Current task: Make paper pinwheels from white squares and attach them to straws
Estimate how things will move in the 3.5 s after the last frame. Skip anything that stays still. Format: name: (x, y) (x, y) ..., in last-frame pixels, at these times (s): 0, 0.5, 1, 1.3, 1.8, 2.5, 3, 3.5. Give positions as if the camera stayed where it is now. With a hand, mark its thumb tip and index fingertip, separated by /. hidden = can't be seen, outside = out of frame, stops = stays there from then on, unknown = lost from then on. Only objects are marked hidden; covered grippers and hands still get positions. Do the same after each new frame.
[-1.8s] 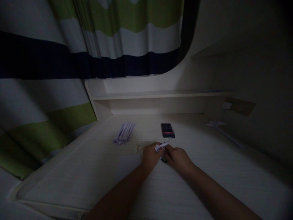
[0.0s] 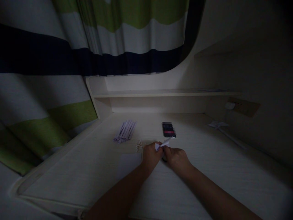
right hand: (167, 153)/(164, 152) (165, 148)/(163, 151) (166, 150)/(165, 152) (165, 147)/(166, 153) (164, 148)/(164, 145) (165, 148)/(165, 150) (164, 145)/(167, 150) unknown

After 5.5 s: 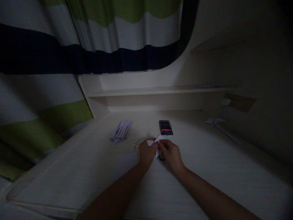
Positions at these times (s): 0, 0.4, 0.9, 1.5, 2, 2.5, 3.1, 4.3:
white paper pinwheel: (157, 142) (158, 142) (165, 141) (166, 145) (166, 145) (166, 144) (166, 144) (162, 140)
left hand: (157, 143)/(157, 140) (158, 143)/(155, 140) (161, 143)/(155, 132) (163, 146)/(160, 134) (162, 145)/(160, 135) (164, 146)/(159, 136) (163, 146)/(158, 136) (159, 141)/(159, 139)

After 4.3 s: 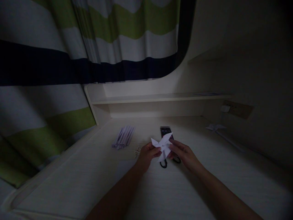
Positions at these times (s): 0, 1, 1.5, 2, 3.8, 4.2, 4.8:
white paper pinwheel: (163, 147) (165, 148) (164, 153) (163, 152) (167, 148) (172, 143) (180, 142)
white paper straw: hidden hidden hidden hidden hidden (139, 139) (139, 145)
left hand: (161, 148)/(160, 146) (161, 150)/(159, 144) (163, 153)/(159, 146) (164, 154)/(160, 148) (141, 134)/(139, 131) (143, 133)/(143, 135) (139, 137)/(143, 136)
right hand: (170, 146)/(166, 142) (172, 147)/(168, 143) (170, 151)/(165, 145) (165, 156)/(162, 154) (171, 149)/(168, 149) (177, 143)/(175, 143) (182, 141)/(182, 140)

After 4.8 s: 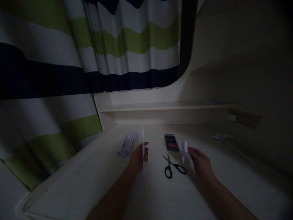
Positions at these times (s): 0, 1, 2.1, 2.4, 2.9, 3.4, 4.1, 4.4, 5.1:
white paper pinwheel: (185, 152) (181, 150) (181, 151) (181, 152) (174, 157) (169, 161) (169, 166) (168, 167) (172, 163)
white paper straw: (143, 153) (155, 165) (162, 174) (162, 174) (164, 186) (157, 184) (154, 183) (154, 183) (152, 179)
left hand: (143, 145)/(147, 144) (161, 160)/(162, 153) (171, 170)/(174, 161) (171, 170)/(173, 160) (169, 164)/(173, 168) (163, 158)/(167, 163) (164, 157)/(168, 163) (164, 158)/(166, 164) (165, 158)/(166, 164)
right hand: (187, 150)/(187, 149) (184, 151)/(185, 149) (184, 151)/(184, 149) (183, 152)/(182, 152) (178, 156)/(177, 157) (175, 162)/(173, 161) (176, 171)/(171, 168) stops

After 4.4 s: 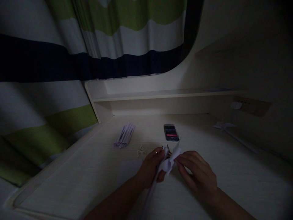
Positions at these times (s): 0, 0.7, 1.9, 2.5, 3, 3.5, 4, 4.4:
white paper straw: (154, 179) (152, 174) (159, 164) (154, 175) (153, 176) (153, 177) (158, 167) (159, 167)
left hand: (166, 151)/(168, 157) (166, 151)/(167, 157) (168, 155)/(167, 161) (165, 151)/(165, 161) (166, 152)/(164, 161) (168, 153)/(164, 163) (167, 155)/(165, 163) (168, 156)/(165, 163)
right hand: (179, 164)/(174, 162) (179, 163)/(175, 161) (177, 164)/(174, 165) (177, 168)/(173, 171) (177, 171)/(172, 172) (179, 174)/(170, 172) (175, 162)/(174, 167) (177, 170)/(170, 167)

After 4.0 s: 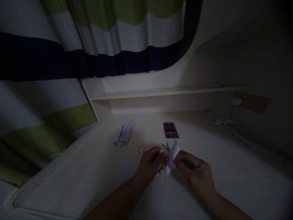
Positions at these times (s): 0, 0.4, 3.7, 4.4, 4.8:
left hand: (167, 152)/(165, 161) (168, 154)/(164, 161) (167, 155)/(169, 161) (168, 159)/(167, 164) (167, 155)/(167, 162)
right hand: (175, 159)/(173, 165) (176, 167)/(170, 165) (175, 167)/(169, 167) (174, 168)/(166, 167) (171, 161)/(172, 163)

